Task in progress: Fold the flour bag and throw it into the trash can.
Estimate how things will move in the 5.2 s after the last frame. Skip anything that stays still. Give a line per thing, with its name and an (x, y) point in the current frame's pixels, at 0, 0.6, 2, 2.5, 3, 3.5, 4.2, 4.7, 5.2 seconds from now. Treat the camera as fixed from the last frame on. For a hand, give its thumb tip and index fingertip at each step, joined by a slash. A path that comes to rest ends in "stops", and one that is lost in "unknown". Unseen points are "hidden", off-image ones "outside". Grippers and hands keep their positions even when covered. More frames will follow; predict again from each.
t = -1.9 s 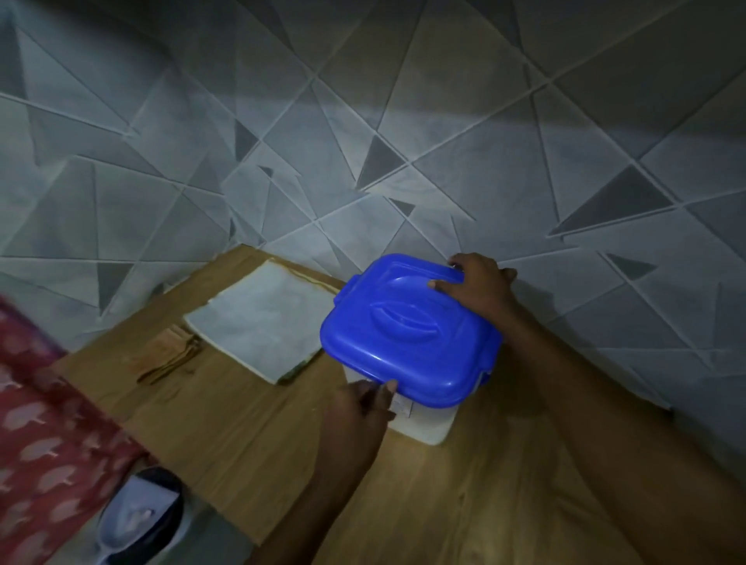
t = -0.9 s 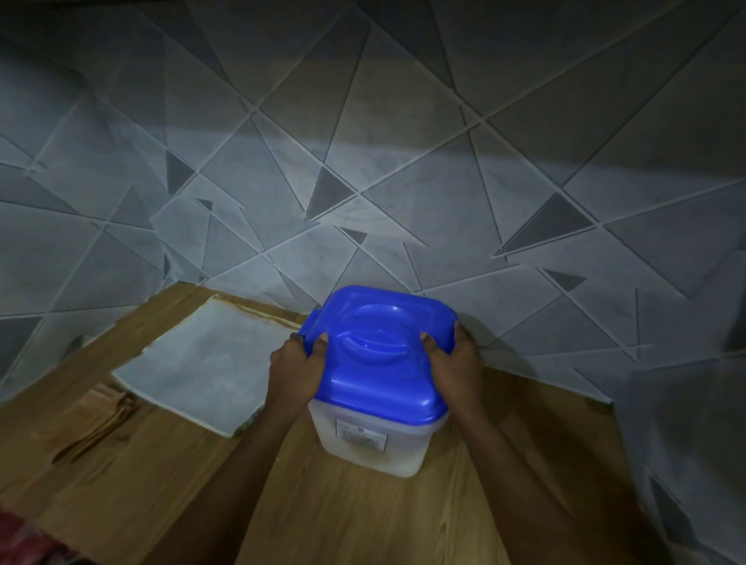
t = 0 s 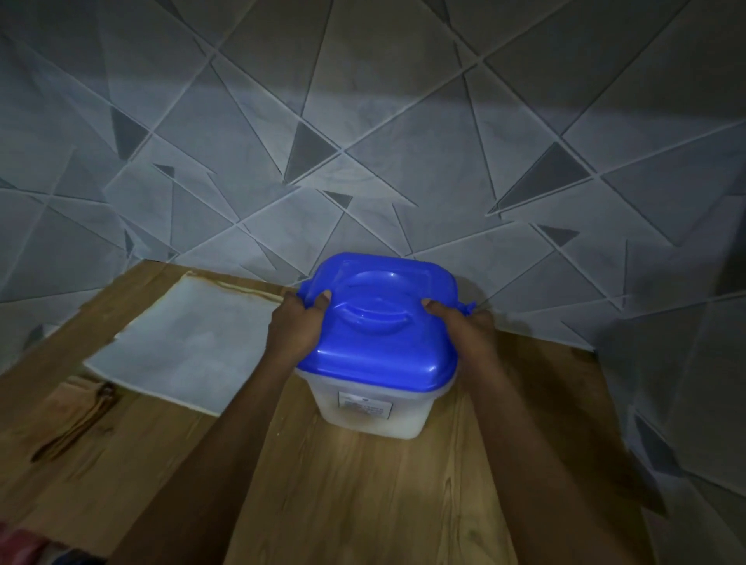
blue plastic lid: (380, 319) (380, 319) (389, 320) (408, 310) (421, 291) stops
translucent flour container: (373, 405) (373, 405) (373, 405) (394, 395) (408, 373) (409, 363) (420, 351) stops
left hand: (327, 290)/(302, 298) (333, 288)/(302, 294) (338, 305)/(311, 290) (356, 291)/(328, 269) (373, 272)/(346, 254) (354, 286)/(340, 270) (242, 399)/(246, 390) (171, 383)/(170, 376) (127, 348)/(125, 332)
right hand: (423, 301)/(446, 311) (426, 301)/(463, 290) (426, 299)/(459, 303) (447, 297)/(477, 295) (462, 277)/(485, 278) (459, 303)/(458, 321) (309, 394)/(300, 389) (242, 389)/(234, 394) (248, 370)/(267, 356)

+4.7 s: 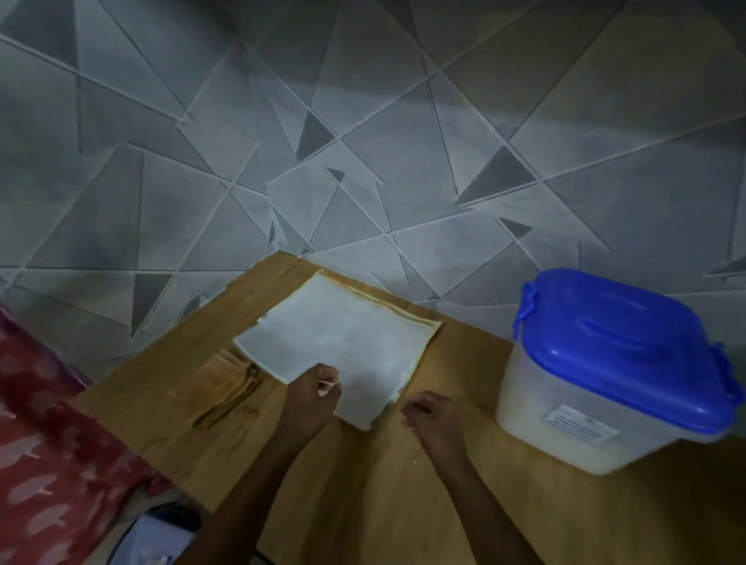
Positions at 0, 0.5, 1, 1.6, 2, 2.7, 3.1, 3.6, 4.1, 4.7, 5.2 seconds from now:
empty flour bag: (340, 344) (338, 340) (335, 334) (365, 348) (366, 352) (371, 366) (363, 371) (363, 364) (353, 354) (352, 384) (345, 428)
left hand: (339, 387)/(339, 379) (275, 336)/(272, 319) (288, 302)/(280, 305) (368, 356)/(363, 359) (377, 381)/(382, 383) (339, 359)/(334, 345) (335, 352)/(335, 345) (324, 357)/(333, 341) (300, 365)/(312, 360) (307, 403)/(303, 405) (292, 459)/(296, 446)
right hand: (406, 410)/(402, 415) (387, 384)/(404, 374) (388, 392)/(408, 374) (391, 392)/(402, 379) (401, 375)/(397, 375) (388, 378)/(416, 369) (395, 374)/(398, 386) (392, 382)/(400, 368) (381, 392)/(378, 389) (381, 429)/(380, 420) (367, 479)/(376, 455)

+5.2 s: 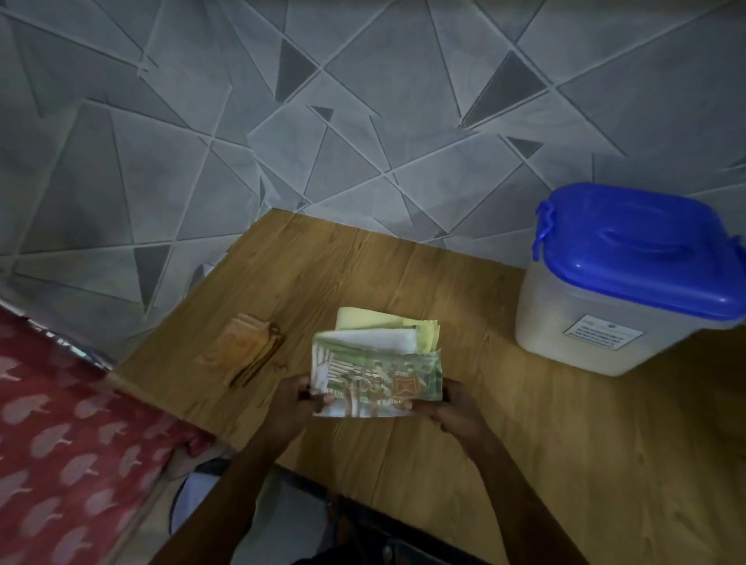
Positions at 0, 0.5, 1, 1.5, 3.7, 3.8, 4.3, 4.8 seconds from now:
empty flour bag: (377, 365) (344, 385) (217, 441) (75, 509) (198, 503) (198, 507) (213, 502) (215, 497)
lavender plastic dustpan: (195, 497) (195, 497) (195, 497) (195, 497) (144, 526) (148, 523) (159, 514) (163, 508)
left hand: (331, 399)/(332, 387) (297, 431)/(297, 416) (160, 485)/(156, 455) (10, 555)/(5, 536) outside outside (157, 564)/(153, 560) (154, 557)/(153, 553)
right hand: (405, 406)/(410, 384) (378, 417)/(390, 371) (253, 462)/(257, 412) (119, 515)/(116, 468) (212, 506)/(215, 497) (210, 511)/(210, 502) (216, 505)/(228, 482) (211, 504)/(230, 489)

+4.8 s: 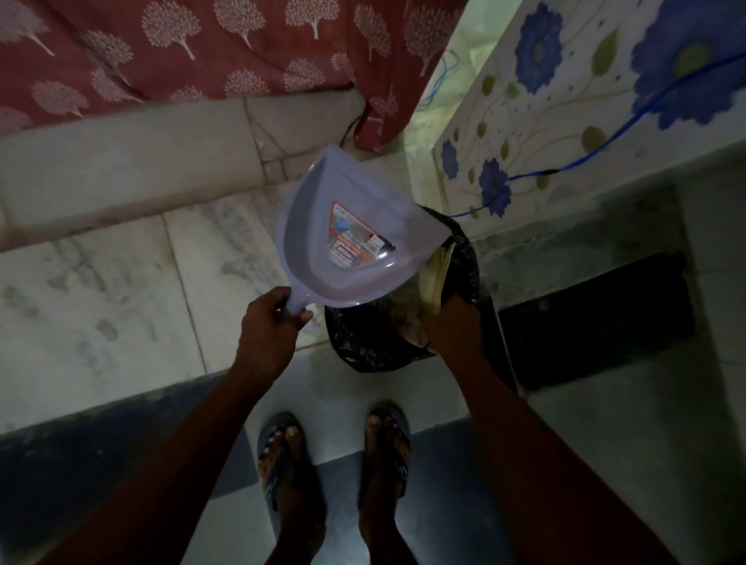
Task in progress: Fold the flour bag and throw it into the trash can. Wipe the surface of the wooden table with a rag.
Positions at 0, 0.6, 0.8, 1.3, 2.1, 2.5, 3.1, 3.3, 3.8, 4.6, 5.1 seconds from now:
empty flour bag: (420, 297) hidden hidden hidden hidden (390, 270) stops
lavender plastic dustpan: (352, 235) (456, 285) (642, 457) hidden outside hidden hidden hidden hidden hidden hidden
left hand: (309, 313)/(308, 300) (302, 472)/(289, 439) unknown
right hand: (413, 305)/(440, 305) (592, 524)/(573, 474) outside unknown

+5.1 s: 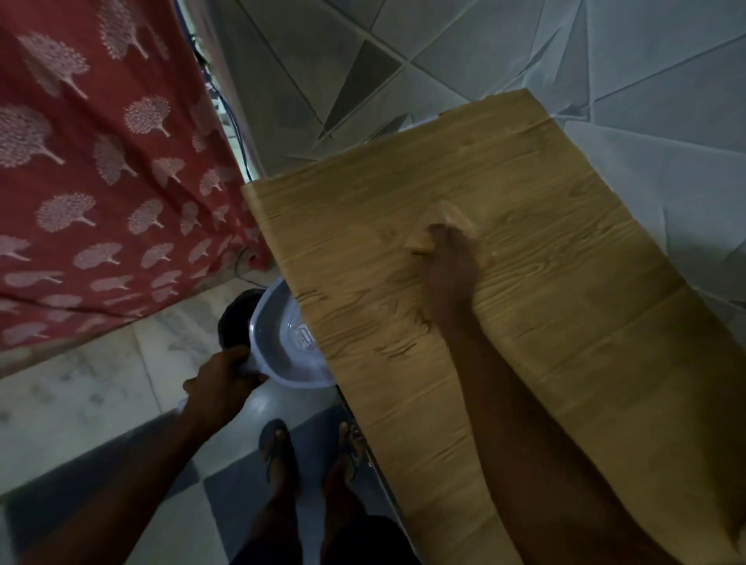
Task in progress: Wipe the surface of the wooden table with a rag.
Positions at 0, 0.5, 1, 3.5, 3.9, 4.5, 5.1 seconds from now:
lavender plastic dustpan: (289, 338) (300, 366) (304, 398) (394, 530) (398, 543) (400, 554) (388, 560)
orange rag: (444, 235) (443, 274) (374, 386) outside (709, 470) (585, 564) outside
left hand: (262, 377)/(259, 367) (270, 406)/(269, 392) (260, 442)/(259, 427) outside outside outside outside
right hand: (424, 261)/(433, 232) (452, 295)/(451, 267) (400, 392)/(389, 367) outside/(460, 535) (686, 467)/(699, 446) (595, 545)/(587, 509) outside/(426, 549)

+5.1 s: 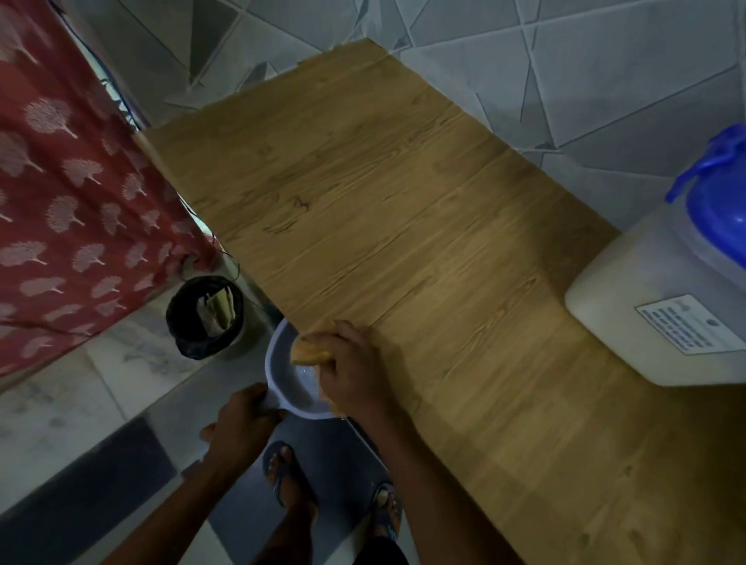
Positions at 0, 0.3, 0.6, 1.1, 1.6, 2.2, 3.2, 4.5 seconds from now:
lavender plastic dustpan: (297, 375) (313, 382) (318, 388) (335, 412) (354, 438) (352, 422) (378, 457) (414, 516)
orange rag: (321, 353) (455, 296) (409, 318) (492, 320) (373, 408) (581, 230) (512, 350) (535, 488)
left hand: (280, 410)/(277, 406) (286, 421)/(285, 412) (292, 426)/(289, 419) (314, 456)/(315, 448) (336, 485)/(341, 479) (336, 462)/(336, 443) (361, 499)/(360, 490) outside
right hand: (327, 362)/(310, 337) (469, 286)/(459, 262) (404, 338)/(407, 313) (503, 317)/(492, 286) (378, 423)/(361, 393) (557, 220)/(563, 216) (493, 397)/(491, 358) (580, 511)/(560, 473)

